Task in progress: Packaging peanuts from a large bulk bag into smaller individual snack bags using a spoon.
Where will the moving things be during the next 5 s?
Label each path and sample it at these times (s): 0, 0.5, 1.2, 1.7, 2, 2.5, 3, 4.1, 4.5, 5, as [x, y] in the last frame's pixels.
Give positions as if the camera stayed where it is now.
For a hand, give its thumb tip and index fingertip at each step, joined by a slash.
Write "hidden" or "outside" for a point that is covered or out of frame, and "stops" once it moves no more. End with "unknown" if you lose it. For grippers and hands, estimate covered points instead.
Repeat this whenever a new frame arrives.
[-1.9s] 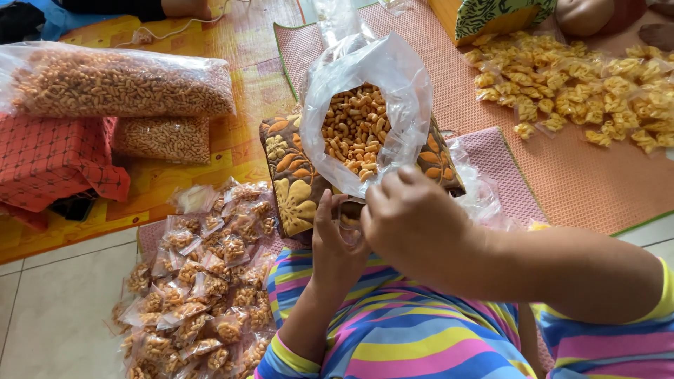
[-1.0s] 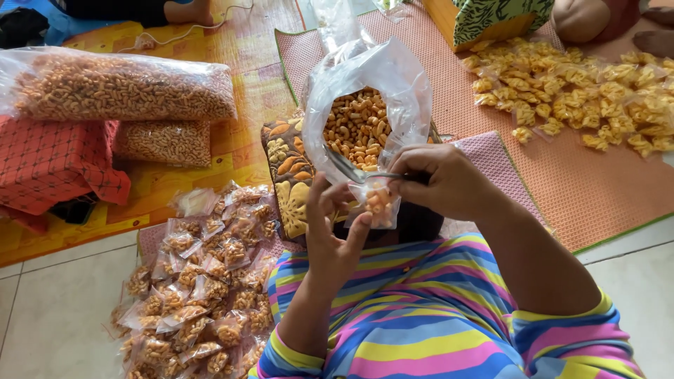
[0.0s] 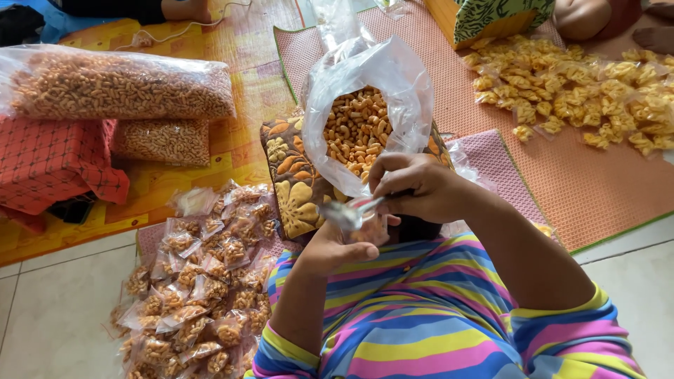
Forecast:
metal spoon: [354, 213] [375, 135] [354, 154] [371, 159] [380, 195] [357, 195] [363, 216] [395, 213] [411, 211] [396, 216]
small clear snack bag: [363, 221] [343, 222] [346, 217] [342, 215] [350, 214] [348, 216] [355, 223] [381, 241] stops
left hand: [380, 253]/[386, 208] [376, 232]/[358, 213] [379, 223]/[358, 197] [374, 217]/[351, 198] [373, 213]/[345, 197] [372, 224]/[360, 195] [373, 239]/[375, 209] [402, 256]/[396, 232] [398, 250]/[393, 229] [383, 233]/[384, 236]
right hand: [376, 208]/[376, 208] [413, 138]/[416, 140] [382, 156]/[382, 157] [408, 153]/[410, 155] [421, 177]/[425, 179] [394, 203]/[395, 201] [401, 207]/[404, 202] [397, 227]/[402, 233] [401, 228]/[404, 233] [393, 232]/[399, 237]

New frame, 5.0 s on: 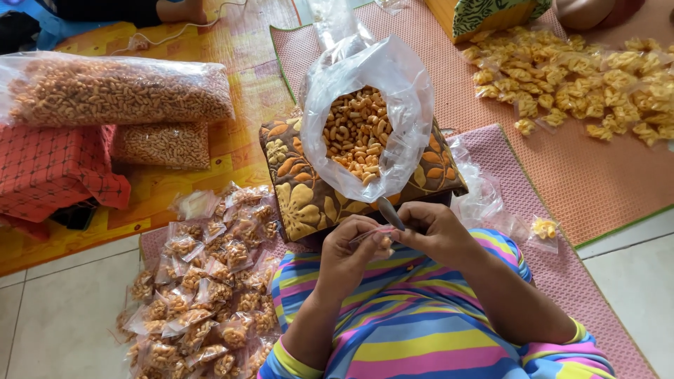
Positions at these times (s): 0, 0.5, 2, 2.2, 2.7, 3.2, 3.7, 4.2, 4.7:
metal spoon: [393, 216] [426, 198] [440, 221] [438, 226] [447, 236] [528, 173] [505, 179] [491, 182] [481, 185]
small clear snack bag: [379, 238] [377, 241] [382, 245] [382, 246] [385, 253] [299, 244] [250, 266] [254, 260] hidden
left hand: [380, 233]/[381, 236] [364, 230]/[365, 233] [387, 244]/[384, 237] [390, 245]/[388, 240] [383, 244]/[377, 245] [277, 249]/[283, 247] [243, 273]/[233, 267] [250, 268]/[224, 266] [261, 254]/[252, 244]
right hand: [390, 232]/[396, 237] [394, 229]/[396, 227] [390, 240]/[391, 241] [390, 241]/[390, 244] [391, 243]/[394, 247] [487, 179]/[474, 190] [453, 216]/[460, 216] [453, 217]/[459, 216] [476, 199]/[478, 201]

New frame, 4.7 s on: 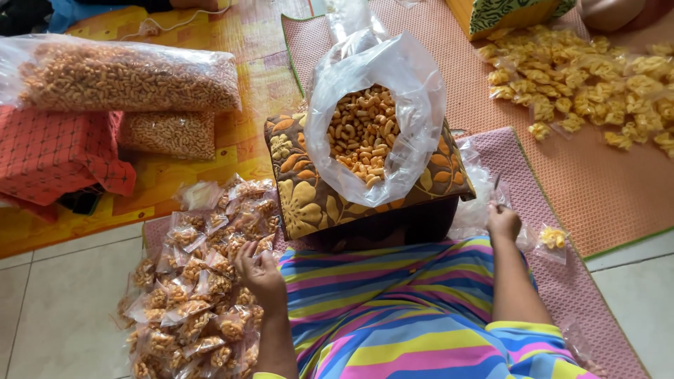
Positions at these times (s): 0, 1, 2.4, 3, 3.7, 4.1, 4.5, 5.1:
metal spoon: [496, 192] [472, 209] [442, 219] [412, 232] hidden hidden hidden [382, 115]
small clear snack bag: [502, 197] [394, 224] [395, 248] [392, 248] [357, 244] [354, 239] [361, 232] [362, 234]
left hand: [268, 252]/[259, 243] [401, 243]/[389, 233] [410, 261]/[389, 243] [408, 257]/[387, 237] [392, 251]/[337, 209] [390, 247]/[330, 204] [393, 242]/[348, 200] [392, 243]/[350, 202]
right hand: [489, 205]/[491, 208] [429, 239]/[420, 219] [403, 236]/[407, 222] [399, 235]/[400, 218] [384, 121]/[388, 118] [373, 137]/[370, 132] [375, 136]/[382, 136] [398, 128]/[400, 132]

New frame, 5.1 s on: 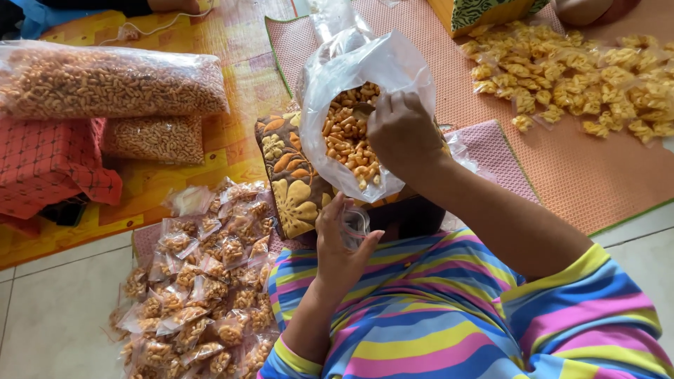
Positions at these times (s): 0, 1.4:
metal spoon: [365, 109] [371, 203]
right hand: [382, 121]/[384, 125] [405, 187]/[404, 188]

